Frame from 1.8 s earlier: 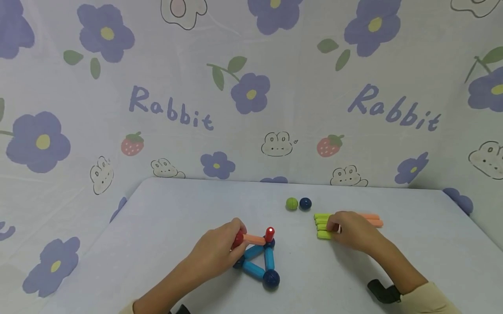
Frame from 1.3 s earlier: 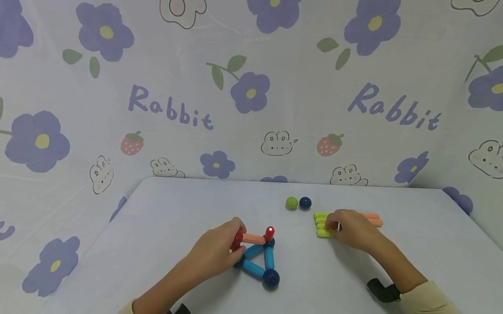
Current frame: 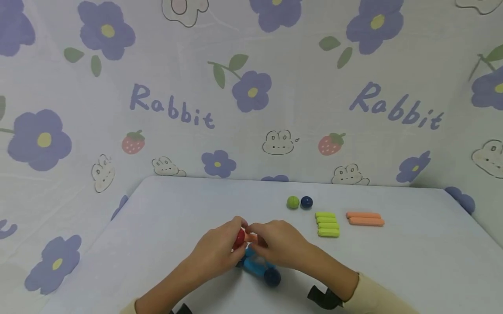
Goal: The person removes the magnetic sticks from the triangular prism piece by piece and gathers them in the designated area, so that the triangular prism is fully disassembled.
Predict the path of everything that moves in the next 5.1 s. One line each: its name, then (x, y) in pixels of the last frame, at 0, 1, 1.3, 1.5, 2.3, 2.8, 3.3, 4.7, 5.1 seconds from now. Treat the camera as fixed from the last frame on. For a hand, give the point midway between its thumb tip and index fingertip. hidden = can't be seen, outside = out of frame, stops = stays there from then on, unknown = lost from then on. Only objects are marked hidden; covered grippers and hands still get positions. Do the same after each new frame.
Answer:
long orange magnetic stick: (252, 238) (265, 238) (285, 236) (299, 235) (365, 224) (369, 232) (368, 228) (372, 225) (372, 225)
red magnetic ball: (239, 237) (240, 238) (241, 238) (242, 238) (241, 237) (241, 237) (241, 237) (241, 238) (292, 184)
right hand: (254, 233) (271, 233) (291, 232) (304, 231) (361, 219) (371, 225) (368, 222) (242, 234) (288, 183)

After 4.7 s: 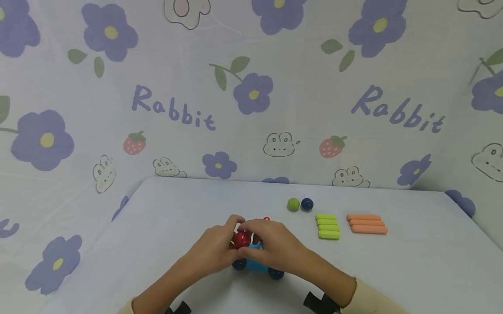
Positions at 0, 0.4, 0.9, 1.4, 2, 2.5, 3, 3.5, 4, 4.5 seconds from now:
red magnetic ball: (242, 240) (293, 186) (320, 195) (319, 203) stops
short red magnetic stick: (266, 220) (266, 220) (266, 220) (266, 220) (261, 227) (262, 229) (272, 233) (280, 240) (320, 244) (327, 244)
short red magnetic stick: hidden (239, 247) (239, 246) (239, 251) (245, 261) stops
dark blue magnetic ball: (276, 272) (276, 272) (276, 272) (276, 272) (284, 267) (288, 265) (286, 263) stops
dark blue magnetic ball: (239, 263) (238, 263) (239, 263) (240, 263) (247, 272) (251, 276) stops
short light blue magnetic stick: (256, 266) (256, 266) (256, 266) (256, 266) (265, 269) (269, 271) (268, 269) stops
left hand: (248, 230) (251, 231) (252, 237) (246, 253) (252, 261) (257, 263) stops
right hand: (243, 236) (289, 185) (316, 191) (316, 198) (315, 190) (268, 220) (272, 229) (282, 236) (319, 239) (324, 236)

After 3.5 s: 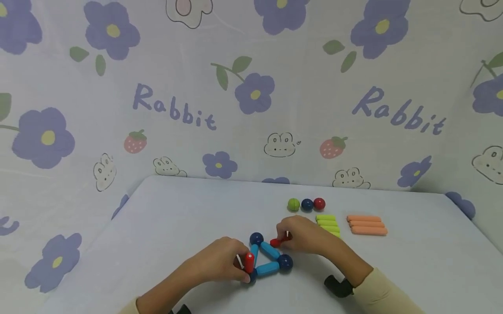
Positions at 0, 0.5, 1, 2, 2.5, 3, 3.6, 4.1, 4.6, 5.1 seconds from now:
short red magnetic stick: (281, 240) (321, 245) (327, 244) (330, 240) stops
short red magnetic stick: (249, 263) (250, 261) (249, 261) (250, 262) (269, 277) (287, 284) (330, 256) (332, 248) stops
dark blue magnetic ball: (285, 263) (284, 260) (284, 260) (284, 260) (284, 260) (284, 260) (284, 260) (284, 260) (288, 268) (290, 272)
right hand: (282, 236) (319, 240) (325, 237) (265, 249) (271, 273) (291, 275) (331, 249) (334, 241) (312, 246) (289, 270)

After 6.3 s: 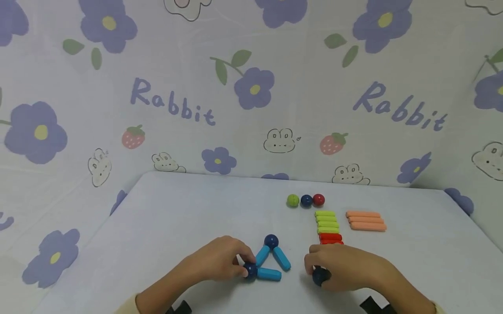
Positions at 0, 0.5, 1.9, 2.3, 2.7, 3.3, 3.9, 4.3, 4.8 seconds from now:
dark blue magnetic ball: (321, 277) (322, 256) (331, 200) stops
short light blue magnetic stick: (282, 258) (282, 258) (282, 258) (282, 258) (282, 258) (277, 258) (308, 259) (327, 255) (329, 251)
right hand: (314, 271) (316, 251) (323, 197) (327, 193) (300, 215) (278, 252) (308, 253) (326, 248) (327, 244)

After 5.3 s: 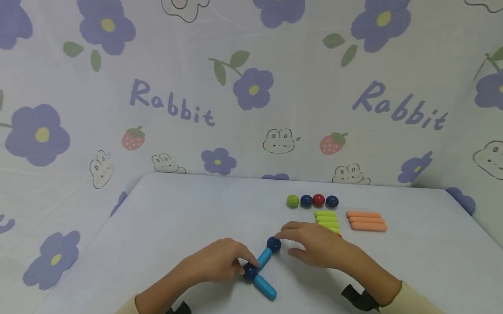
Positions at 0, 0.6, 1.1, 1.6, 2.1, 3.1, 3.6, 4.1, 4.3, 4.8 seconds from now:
dark blue magnetic ball: (273, 244) (284, 255) (281, 258) (271, 264) (272, 232) (341, 186) (344, 200) (343, 203) stops
dark blue magnetic ball: (250, 272) (249, 270) (246, 272) (247, 286) (245, 282) (244, 288) (244, 288) (245, 288) (245, 287) (246, 281)
short light blue magnetic stick: (264, 258) (267, 262) (263, 266) (259, 275) (256, 266) (258, 277) (259, 275) (259, 276) (258, 274) (258, 266)
short light blue magnetic stick: (266, 288) (269, 275) (261, 289) (269, 290) (267, 275) (267, 285) stops
left hand: (255, 260) (258, 261) (259, 262) (260, 270) (258, 267) (258, 274) stops
right hand: (284, 239) (281, 249) (278, 253) (275, 251) (277, 217) (335, 183) (338, 194) (337, 196) (339, 193) (308, 206)

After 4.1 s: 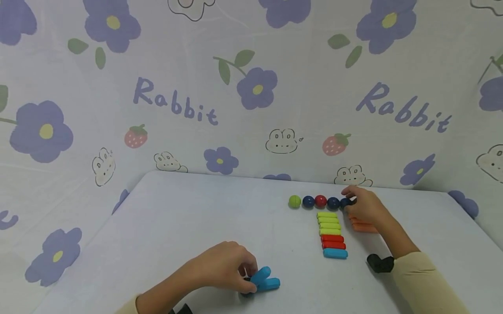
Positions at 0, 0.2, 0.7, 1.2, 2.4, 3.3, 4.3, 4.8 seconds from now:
dark blue magnetic ball: (247, 288) (247, 287) (248, 281) (250, 285) (249, 287) (252, 287) (255, 282) (255, 282)
short light blue magnetic stick: (261, 276) (260, 274) (262, 267) (265, 282) (327, 262) (335, 259) stops
short light blue magnetic stick: (269, 284) (268, 284) (268, 286) hidden (269, 296) (274, 290) (272, 283) (295, 284)
right hand: (339, 197) (341, 194) (310, 207) (263, 274) (323, 258) (330, 253) (279, 272) (301, 274)

